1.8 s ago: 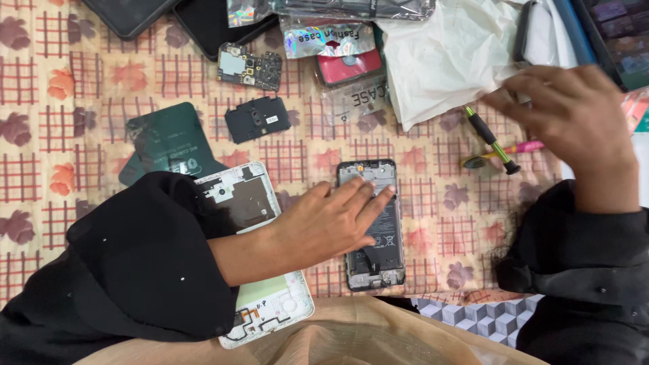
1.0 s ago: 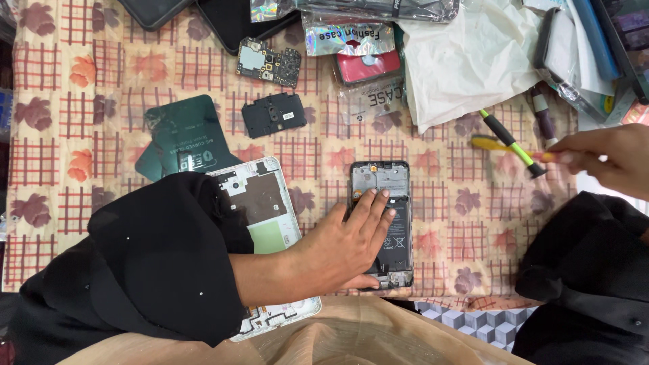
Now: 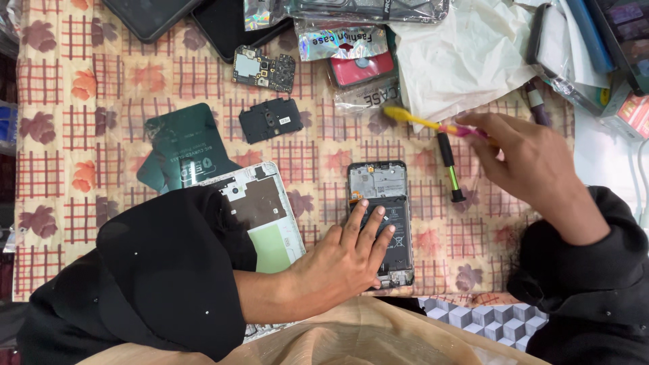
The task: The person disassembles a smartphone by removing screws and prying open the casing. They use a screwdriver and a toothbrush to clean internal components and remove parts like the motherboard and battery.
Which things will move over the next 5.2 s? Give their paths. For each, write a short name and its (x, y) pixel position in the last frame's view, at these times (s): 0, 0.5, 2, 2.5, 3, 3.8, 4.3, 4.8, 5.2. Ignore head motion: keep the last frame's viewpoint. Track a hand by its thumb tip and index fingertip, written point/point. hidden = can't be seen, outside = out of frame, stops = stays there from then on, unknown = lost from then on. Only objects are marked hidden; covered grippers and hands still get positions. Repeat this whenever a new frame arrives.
yellow and pink toothbrush: (456, 130) (447, 159) (429, 179) (419, 190) (436, 177) (461, 184) (459, 169) (444, 167) (465, 166)
left hand: (376, 279)/(384, 225) (377, 279)/(384, 225) (359, 251)/(382, 222) (358, 253)/(381, 225) (352, 244)/(383, 223) (338, 236)/(382, 221) (340, 236)/(382, 223) (334, 235)/(381, 223) (330, 233)/(382, 224)
right hand: (466, 137)/(462, 127) (451, 182)/(440, 162) (445, 175)/(440, 189) (435, 191)/(416, 187) (458, 183)/(447, 184) (481, 193)/(462, 182) (475, 179)/(470, 168) (477, 172)/(463, 164) (481, 174)/(475, 164)

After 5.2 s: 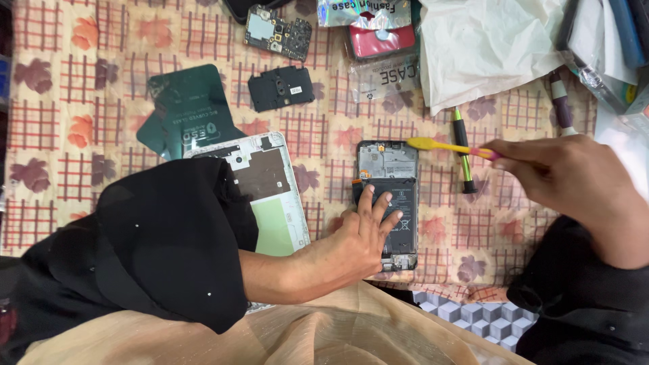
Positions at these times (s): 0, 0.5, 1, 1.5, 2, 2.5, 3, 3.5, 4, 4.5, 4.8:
yellow and pink toothbrush: (483, 153) (479, 172) (433, 179) (427, 174) (427, 173) (439, 162) (439, 155) (461, 165) (485, 149) (526, 110) (541, 94)
left hand: (336, 212)/(390, 207) (337, 212)/(391, 206) (343, 219)/(390, 209) (338, 217)/(390, 207) (344, 217)/(391, 209) (341, 215)/(391, 205) (341, 214)/(391, 206) (339, 212)/(390, 206) (339, 209)/(393, 204) (360, 223)/(391, 201) (358, 220)/(390, 200)
right hand: (497, 163)/(491, 152) (497, 189)/(483, 173) (459, 188)/(444, 173) (444, 184)/(431, 172) (445, 184)/(431, 171) (451, 174)/(439, 161) (451, 166)/(441, 157) (477, 169)/(467, 166) (508, 156)/(503, 141) (545, 114)/(531, 111) (532, 89)/(536, 100)

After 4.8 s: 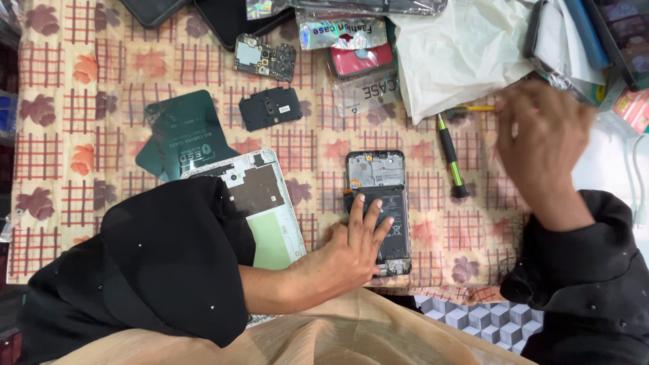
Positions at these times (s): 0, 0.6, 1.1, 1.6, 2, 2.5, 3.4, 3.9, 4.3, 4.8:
black and green screwdriver: (450, 154) (450, 154) (450, 154) (450, 154) (450, 154) (447, 174) (460, 170) (473, 146) (475, 121) (469, 116)
black plastic motherboard cover: (271, 107) (271, 107) (271, 107) (271, 107) (271, 107) (271, 107) (271, 107) (287, 133) (333, 172) (321, 144)
left hand: (353, 234)/(383, 213) (382, 272)/(383, 221) (368, 269)/(384, 223) (373, 282)/(380, 228) (368, 282)/(373, 229) (373, 281)/(380, 230) (329, 203)/(357, 171) (276, 146)/(266, 122) (336, 187)/(325, 144) (324, 172)/(316, 125)
right hand: (504, 104)/(510, 113) (445, 159)/(442, 141) (445, 169)/(438, 145) (444, 172)/(436, 149) (475, 181)/(435, 180) (468, 189)/(441, 183) (452, 175)/(458, 163) (467, 153)/(499, 134) (467, 134)/(515, 104) (444, 134)/(505, 87)

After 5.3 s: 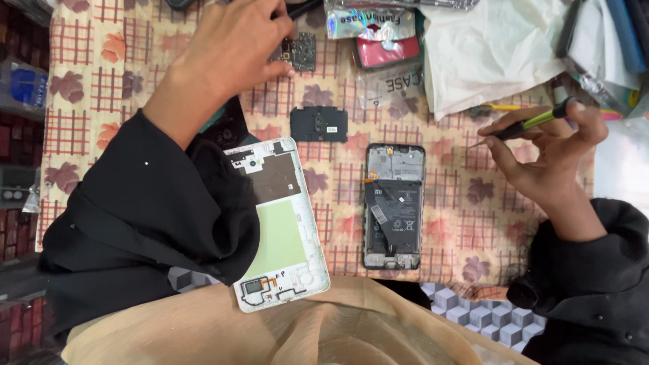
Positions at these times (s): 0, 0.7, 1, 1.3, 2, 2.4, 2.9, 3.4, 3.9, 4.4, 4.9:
black and green screwdriver: (522, 126) (511, 127) (510, 128) (510, 127) (509, 123) (506, 122) (485, 184) (437, 178) (439, 176) (439, 156) (432, 180)
phone motherboard: (291, 51) (402, 160) (393, 159) (395, 160) (394, 160) (393, 158) (395, 159) (401, 161) (402, 160) (400, 162) (396, 162)
left hand: (286, 73)/(280, 31) (394, 170)/(376, 140) (390, 157)/(390, 142) (389, 158)/(388, 150) (387, 158)/(390, 139) (360, 167)/(356, 154) (358, 171)/(358, 165) (373, 169)/(371, 162) (375, 170)/(390, 162) (378, 169)/(392, 142) (375, 163)/(396, 137)
right hand: (490, 137)/(549, 104) (477, 141)/(538, 109) (476, 141)/(537, 110) (476, 139)/(538, 109) (478, 137)/(542, 105) (475, 141)/(537, 107) (462, 177)/(499, 170) (408, 194)/(437, 133) (411, 186)/(432, 131) (416, 186)/(420, 116) (414, 190)/(425, 126)

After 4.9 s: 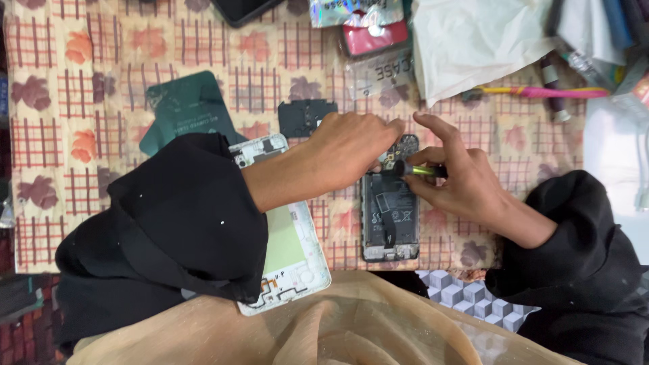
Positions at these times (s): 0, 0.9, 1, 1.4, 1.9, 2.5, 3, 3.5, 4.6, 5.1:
black and green screwdriver: (430, 171) (429, 167) (429, 165) (424, 166) (427, 164) (431, 192) (446, 184) (496, 147) (482, 122) (474, 125)
black plastic motherboard cover: (306, 118) (306, 118) (306, 118) (306, 118) (306, 118) (306, 118) (306, 118) (306, 118) (368, 139) (400, 158)
left hand: (370, 155)/(391, 127) (365, 149)/(384, 129) (365, 150)/(384, 129) (368, 149)/(384, 128) (363, 148)/(386, 121) (373, 167)/(379, 127) (368, 168)/(374, 147) (370, 170)/(375, 153) (357, 157)/(359, 122) (388, 181)/(387, 147)
right hand: (411, 180)/(421, 115) (411, 173)/(421, 104) (410, 172)/(418, 104) (413, 172)/(424, 101) (412, 173)/(427, 109) (415, 188)/(409, 160) (425, 175)/(440, 156) (490, 150)/(494, 115) (445, 140)/(535, 87) (454, 142)/(533, 97)

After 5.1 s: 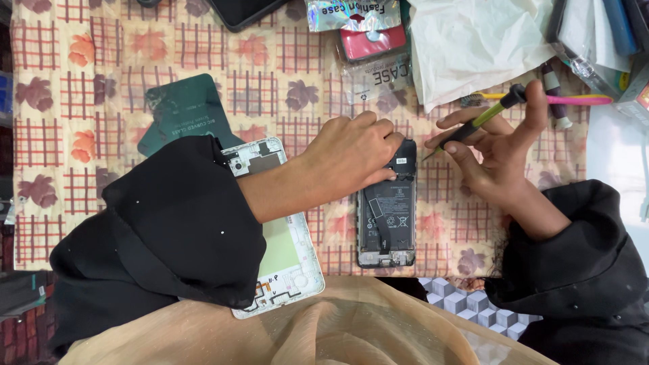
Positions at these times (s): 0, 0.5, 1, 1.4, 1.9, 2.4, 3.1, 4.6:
black and green screwdriver: (473, 126) (482, 148) (457, 158) (462, 165) (460, 168) (459, 173) (443, 162) (446, 153)
left hand: (386, 181)/(386, 147) (392, 183)/(388, 149) (393, 185)/(389, 152) (394, 186)/(394, 148) (396, 186)/(396, 147) (395, 186)/(396, 145) (395, 190)/(394, 151) (370, 177)/(392, 148)
right hand: (453, 142)/(530, 98) (450, 155)/(555, 148) (429, 163)/(468, 138) (509, 171)/(436, 167) (516, 172)/(440, 170) (504, 183)/(433, 174) (419, 166)/(477, 131) (423, 176)/(484, 146)

